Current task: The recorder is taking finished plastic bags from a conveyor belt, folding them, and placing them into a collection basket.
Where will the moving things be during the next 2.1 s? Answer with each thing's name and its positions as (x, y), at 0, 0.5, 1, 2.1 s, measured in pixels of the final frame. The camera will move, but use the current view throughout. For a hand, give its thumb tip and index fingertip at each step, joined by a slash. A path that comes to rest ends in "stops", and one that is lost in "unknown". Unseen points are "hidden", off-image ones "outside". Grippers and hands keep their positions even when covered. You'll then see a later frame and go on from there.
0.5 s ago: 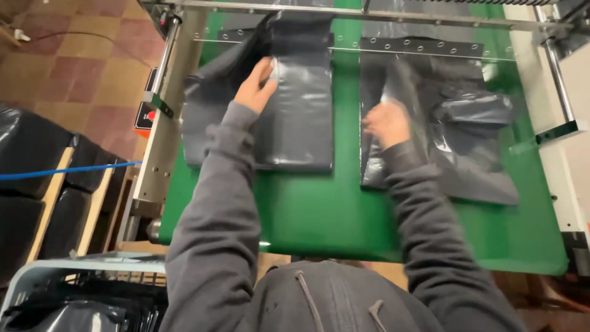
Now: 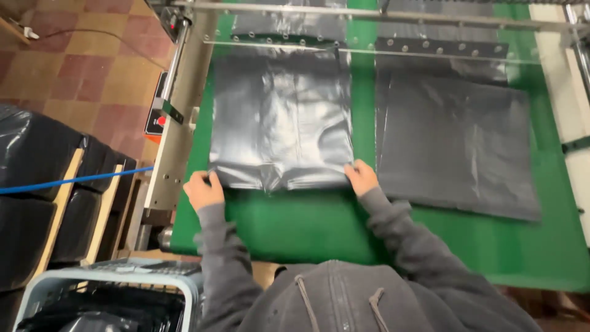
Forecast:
stack of black plastic bags: (281, 120) (297, 169) (308, 155) (305, 127)
left hand: (215, 173)/(209, 176) (235, 190)/(224, 193) (239, 158)/(228, 158) (228, 106)/(256, 115)
right hand: (344, 169)/(353, 176) (367, 167)/(374, 160) (367, 99)/(381, 72) (340, 71)/(339, 61)

